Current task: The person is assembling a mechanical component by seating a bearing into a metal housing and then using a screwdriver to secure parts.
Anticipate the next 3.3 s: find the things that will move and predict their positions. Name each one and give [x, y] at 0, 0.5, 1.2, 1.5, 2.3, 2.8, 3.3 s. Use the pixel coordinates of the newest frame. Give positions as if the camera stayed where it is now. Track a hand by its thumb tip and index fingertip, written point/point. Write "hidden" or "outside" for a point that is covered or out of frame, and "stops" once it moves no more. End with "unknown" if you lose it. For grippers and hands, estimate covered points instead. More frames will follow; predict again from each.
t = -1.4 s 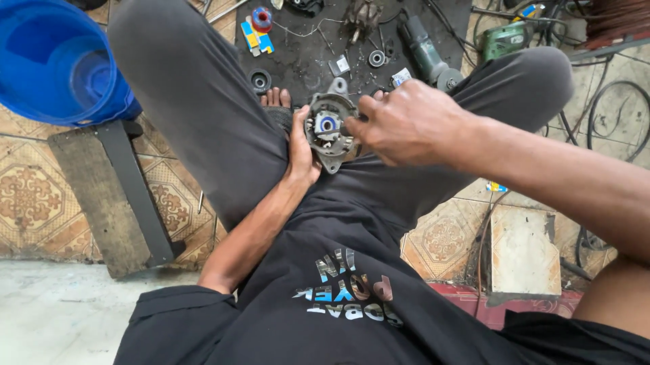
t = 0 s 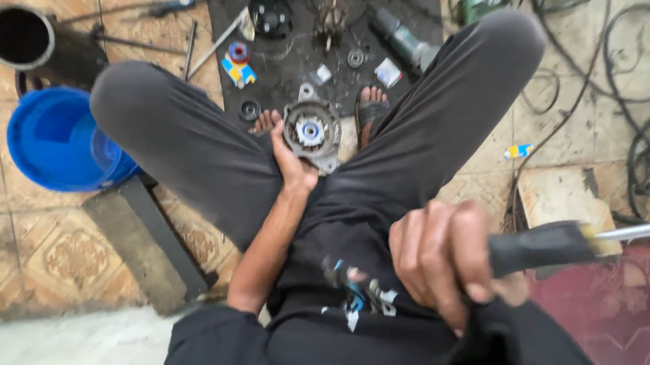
metal alternator housing with bearing: [311, 130] [307, 132] [305, 133] [307, 128] [304, 143] [301, 146] [307, 145]
screwdriver with black and yellow handle: [574, 243] [529, 291] [473, 350] [507, 349] [347, 143] [340, 139] [340, 140]
left hand: [280, 126]/[288, 110] [277, 128]/[285, 114] [272, 125]/[268, 115] [272, 125]/[269, 116] [269, 137]/[295, 121] [268, 135]/[309, 120] [270, 134]/[314, 119]
right hand: [483, 305]/[482, 296] [495, 308]/[551, 318] [521, 324]/[564, 326] [529, 286]/[555, 318] [367, 156]/[371, 138] [354, 148]/[355, 135] [354, 149]/[357, 136]

